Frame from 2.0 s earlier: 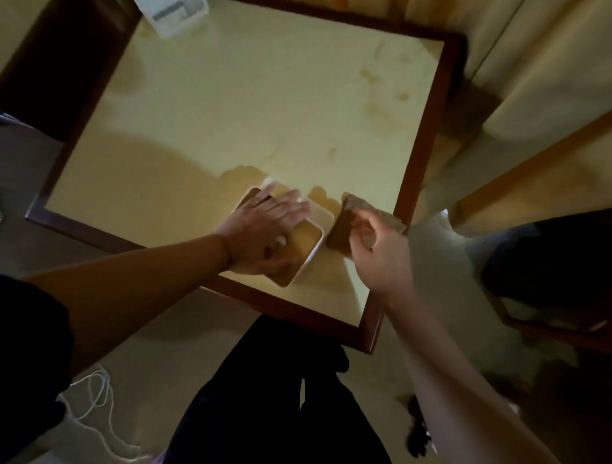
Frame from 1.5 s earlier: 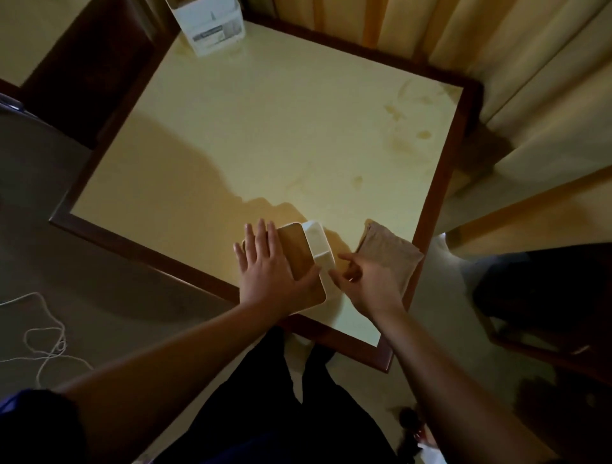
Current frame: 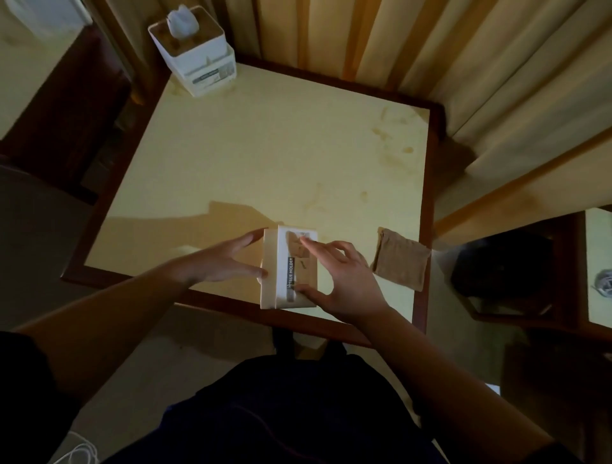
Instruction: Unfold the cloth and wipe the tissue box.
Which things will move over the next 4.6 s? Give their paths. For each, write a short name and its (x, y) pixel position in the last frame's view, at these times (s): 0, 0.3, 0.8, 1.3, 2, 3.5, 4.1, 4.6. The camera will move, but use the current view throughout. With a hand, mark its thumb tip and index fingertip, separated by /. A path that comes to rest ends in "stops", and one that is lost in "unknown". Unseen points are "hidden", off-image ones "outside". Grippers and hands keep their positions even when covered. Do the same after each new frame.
white tissue box with wooden lid: (287, 268) (288, 267) (303, 267) (305, 268) (302, 269) (310, 264) stops
brown folded cloth: (401, 258) (401, 258) (402, 255) (339, 272) (315, 299) (304, 249) (308, 293) (305, 250)
left hand: (270, 274)/(267, 230) (277, 244)/(272, 210) (333, 284)/(305, 222) (302, 250)/(294, 223) (298, 249)/(292, 224) (307, 255)/(300, 228) stops
right hand: (299, 285)/(308, 235) (324, 270)/(337, 231) (398, 285)/(394, 269) (356, 264)/(355, 264) (332, 316)/(318, 310) (315, 258)/(310, 231) (308, 296)/(315, 264) (311, 246)/(309, 230)

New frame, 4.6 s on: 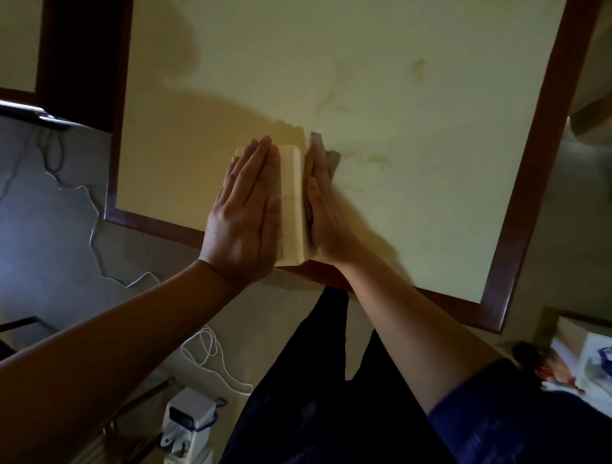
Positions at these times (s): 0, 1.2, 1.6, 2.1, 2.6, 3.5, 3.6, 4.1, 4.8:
brown folded cloth: (312, 177) (314, 187) (297, 213) (312, 176) (293, 220) (297, 246) (292, 236) (301, 184) (440, 130)
left hand: (271, 192)/(266, 150) (269, 193)/(267, 149) (269, 191)/(266, 149) (268, 190)/(264, 148) (267, 190)/(265, 147) (263, 184)/(262, 144) stops
right hand: (305, 172)/(314, 146) (308, 201)/(319, 168) (296, 222)/(305, 181) (308, 187)/(318, 157) (293, 230)/(307, 186) (294, 251)/(308, 209) (292, 244)/(305, 200) (284, 195)/(287, 161) (456, 165)/(441, 129)

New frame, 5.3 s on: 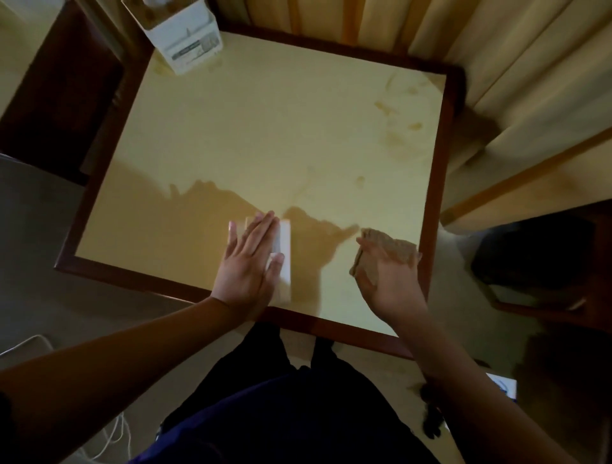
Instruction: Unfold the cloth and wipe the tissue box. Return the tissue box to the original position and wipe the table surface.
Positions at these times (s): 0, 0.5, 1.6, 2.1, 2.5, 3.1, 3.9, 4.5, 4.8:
white tissue box with wooden lid: (277, 256) (254, 261) (252, 210) (241, 208) stops
brown folded cloth: (384, 253) (375, 255) (375, 255) (374, 243) (363, 202) (376, 113) (424, 70) (403, 145) (417, 110)
left hand: (279, 248)/(275, 218) (224, 230)/(227, 210) (267, 201)/(250, 154) (313, 188)/(323, 145) (334, 137)/(332, 108) (321, 105)/(314, 79) stops
right hand: (360, 266)/(360, 237) (226, 254)/(264, 195) (269, 205)/(293, 184) (361, 265)/(377, 240) (345, 220)/(361, 194) (356, 129)/(378, 108) (406, 78)/(428, 62) (384, 163)/(409, 143) (400, 120)/(426, 103)

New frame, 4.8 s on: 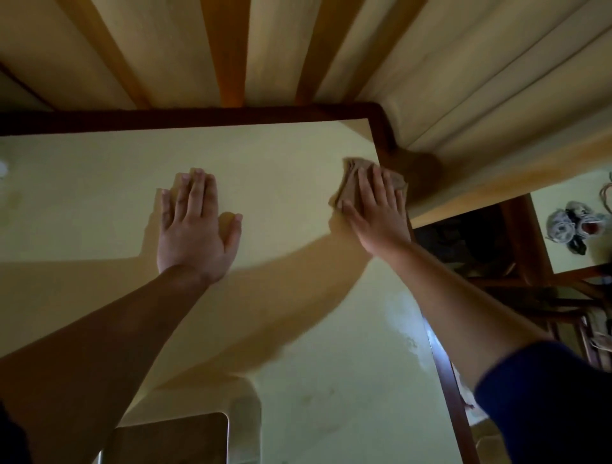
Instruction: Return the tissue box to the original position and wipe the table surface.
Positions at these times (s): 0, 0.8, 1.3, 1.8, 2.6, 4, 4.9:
white tissue box with wooden lid: (180, 430) (180, 430) (180, 430) (180, 430) (180, 430) outside outside
brown folded cloth: (370, 189) (242, 168) (343, 199) (320, 255) (333, 418) stops
left hand: (236, 215)/(205, 175) (228, 209)/(195, 170) (232, 215)/(206, 180) (242, 231)/(216, 213) outside outside outside
right hand: (346, 199)/(366, 166) (234, 202)/(224, 159) (319, 219)/(335, 180) (298, 289)/(309, 242) (240, 452)/(246, 387) outside outside/(187, 440)

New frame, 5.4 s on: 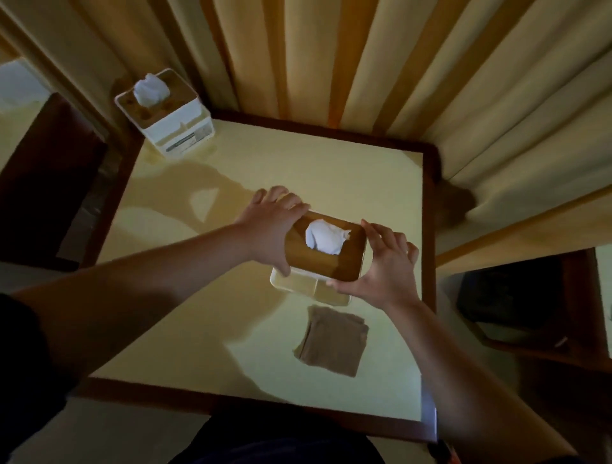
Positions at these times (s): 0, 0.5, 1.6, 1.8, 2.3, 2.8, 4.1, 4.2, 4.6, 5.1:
white tissue box with wooden lid: (320, 255) (393, 178) (405, 170) stops
brown folded cloth: (334, 341) (334, 341) (335, 335) (326, 332) (246, 358) (245, 273) (258, 354) (275, 353) (333, 356) (263, 299)
left hand: (288, 277)/(306, 207) (377, 179)/(405, 128) (230, 326)/(224, 293) (198, 342)/(189, 305) (182, 342)/(171, 308) stops
right hand: (327, 283)/(365, 223) (403, 186)/(447, 156) (328, 358)/(330, 324) (307, 359)/(319, 323) (213, 389)/(233, 348) (224, 292)/(231, 265) (233, 377)/(248, 342) (253, 373)/(268, 340) (308, 361)/(334, 341) (236, 313)/(256, 287)

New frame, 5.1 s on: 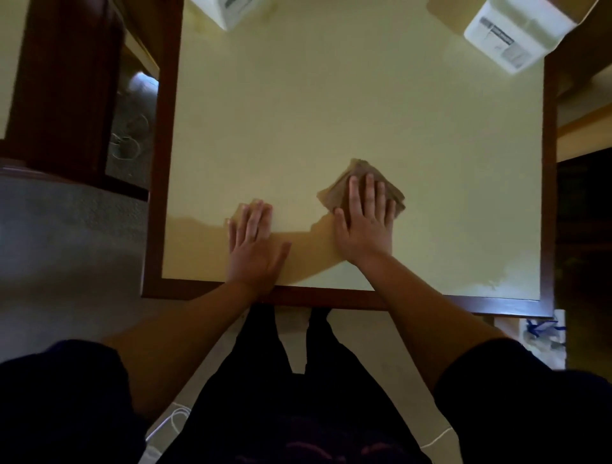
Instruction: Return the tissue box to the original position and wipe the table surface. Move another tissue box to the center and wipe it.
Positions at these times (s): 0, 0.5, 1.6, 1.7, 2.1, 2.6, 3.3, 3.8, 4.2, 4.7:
brown folded cloth: (363, 193) (287, 244) (283, 259) (283, 259) (283, 259) (283, 259) (283, 259) (283, 259) (279, 261) (283, 265)
white tissue box with stained wooden lid: (225, 11) (225, 11) (225, 11) (225, 11) outside outside (276, 142) (281, 166) stops
left hand: (288, 239)/(267, 208) (215, 228)/(211, 194) (147, 29)/outside (157, 8)/outside outside outside (224, 160)/(213, 62) (242, 194)/(227, 102) (224, 247)/(215, 229) (278, 260)/(265, 240)
right hand: (340, 209)/(358, 178) (274, 271)/(268, 235) (240, 35)/(261, 6) (243, 13)/outside outside outside (284, 158)/(312, 144) (292, 192)/(320, 175) (292, 260)/(294, 239) (290, 267)/(296, 259)

